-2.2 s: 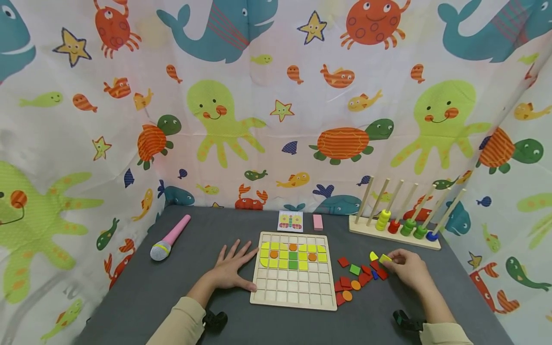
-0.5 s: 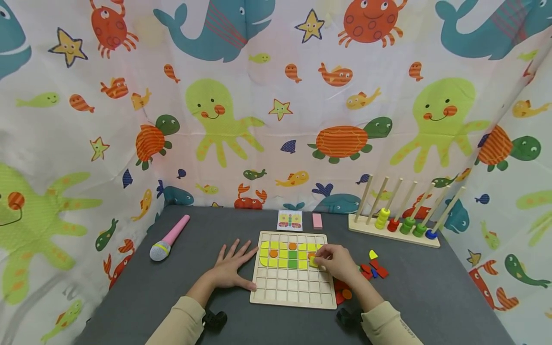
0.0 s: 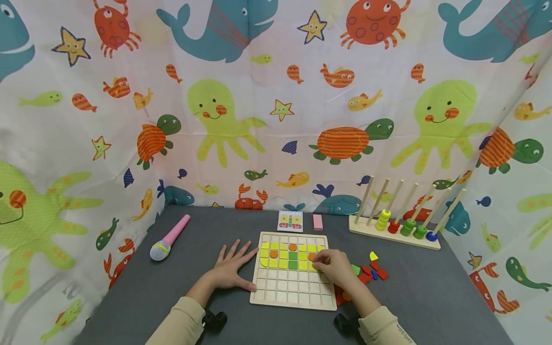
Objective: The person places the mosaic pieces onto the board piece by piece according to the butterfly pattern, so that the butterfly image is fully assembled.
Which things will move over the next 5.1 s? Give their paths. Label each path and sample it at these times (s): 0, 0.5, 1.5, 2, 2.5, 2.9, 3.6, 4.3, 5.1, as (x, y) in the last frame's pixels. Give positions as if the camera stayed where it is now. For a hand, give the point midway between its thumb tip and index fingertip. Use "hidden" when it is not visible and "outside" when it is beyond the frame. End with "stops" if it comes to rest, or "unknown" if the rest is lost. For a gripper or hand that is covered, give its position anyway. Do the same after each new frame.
yellow quarter-circle tile: (373, 256) (373, 256) (371, 254) (364, 247) (351, 249) (330, 256) (323, 266) stops
right hand: (314, 262) (337, 249) (371, 252) (363, 247) (349, 246) (331, 255) (325, 263) (325, 262) (340, 272)

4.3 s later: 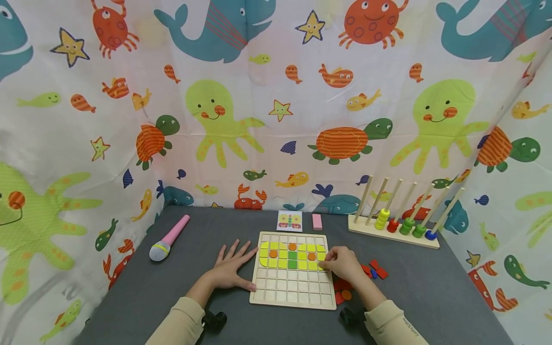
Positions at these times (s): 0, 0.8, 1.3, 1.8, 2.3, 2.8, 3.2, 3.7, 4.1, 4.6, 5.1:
red quarter-circle tile: (337, 286) (337, 286) (337, 286) (339, 282) (339, 274) (318, 256) (297, 254) (276, 264) (262, 270) stops
right hand: (324, 262) (340, 271) (341, 277) (338, 278) (339, 273) (319, 254) (300, 252) (278, 261) (265, 266) (262, 269) (277, 262)

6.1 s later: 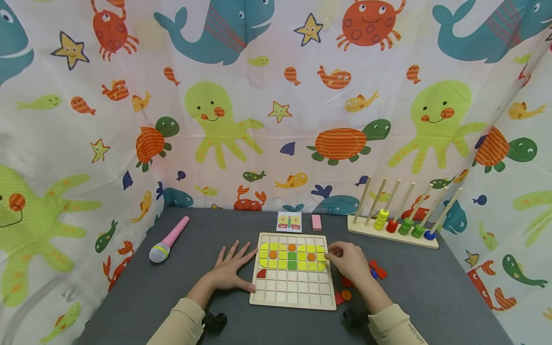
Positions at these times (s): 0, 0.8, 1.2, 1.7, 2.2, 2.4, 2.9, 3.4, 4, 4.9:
red square tile: hidden (341, 258) (335, 255) (306, 256) (279, 265) (272, 269) (271, 273) stops
right hand: (327, 251) (338, 257) (331, 253) (301, 257) (276, 265) (269, 268) (267, 272) (269, 273) (286, 268) (340, 263)

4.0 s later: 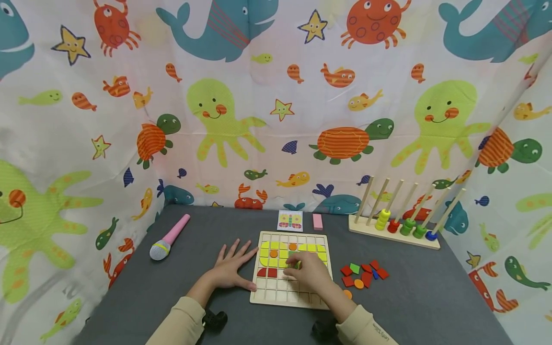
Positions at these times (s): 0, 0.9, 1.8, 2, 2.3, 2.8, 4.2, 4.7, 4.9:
red square tile: (346, 270) (346, 268) (345, 261) (339, 257) (321, 258) (290, 270) (282, 273) stops
right hand: (287, 267) (341, 263) (345, 262) (338, 257) (320, 258) (291, 270) (309, 266) (342, 265) (350, 267)

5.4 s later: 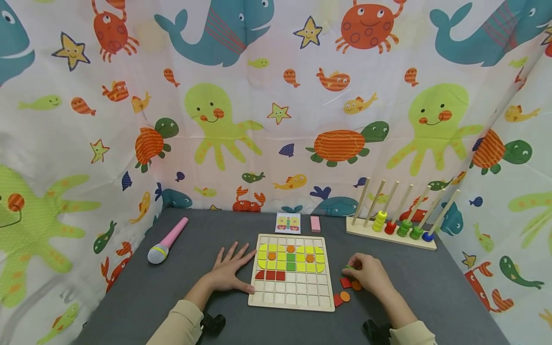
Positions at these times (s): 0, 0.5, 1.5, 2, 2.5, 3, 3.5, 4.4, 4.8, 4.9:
green square tile: (348, 268) (312, 268) (291, 276) stops
red square tile: (346, 283) (346, 283) (346, 283) (345, 281) (345, 280) (347, 280) (333, 268) (303, 276) stops
right hand: (347, 268) (313, 265) (291, 272) (310, 269) (338, 277) (344, 280) (332, 267) (303, 273) stops

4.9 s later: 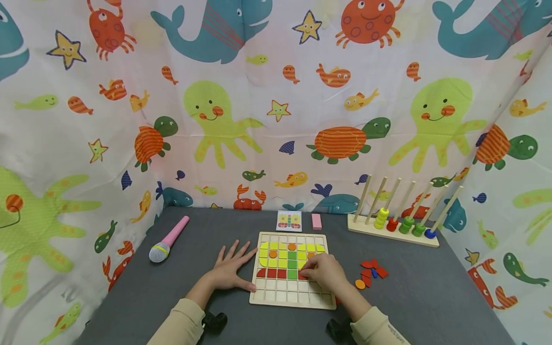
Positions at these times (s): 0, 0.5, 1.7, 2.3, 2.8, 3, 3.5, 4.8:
red square tile: (381, 272) (381, 272) (382, 271) (382, 266) (349, 261) (337, 263) (315, 272) (313, 276)
right hand: (302, 272) (316, 263) (383, 263) (382, 266) (351, 257) (337, 260) (316, 268) (334, 258)

